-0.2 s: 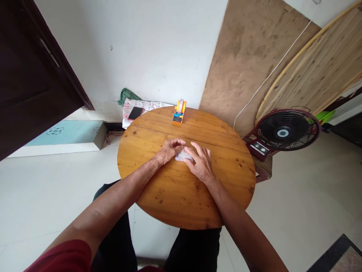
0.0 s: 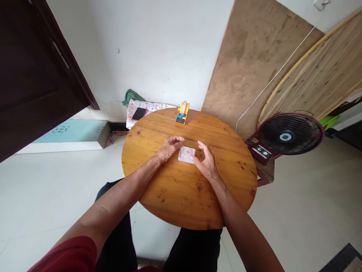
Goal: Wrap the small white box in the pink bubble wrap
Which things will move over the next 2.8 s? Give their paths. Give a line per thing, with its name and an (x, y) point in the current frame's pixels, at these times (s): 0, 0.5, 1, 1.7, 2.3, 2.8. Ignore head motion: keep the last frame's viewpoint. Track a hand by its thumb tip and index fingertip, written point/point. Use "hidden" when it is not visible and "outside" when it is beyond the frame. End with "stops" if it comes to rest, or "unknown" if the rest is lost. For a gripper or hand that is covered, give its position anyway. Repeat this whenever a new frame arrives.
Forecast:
left hand: (185, 144)/(184, 141) (187, 147)/(185, 146) (177, 139)/(176, 136) (173, 140)/(175, 137) (166, 143)/(170, 141) (149, 158)/(149, 149)
right hand: (192, 157)/(197, 142) (189, 160)/(194, 142) (209, 145)/(204, 142) (211, 143)/(204, 143) stops

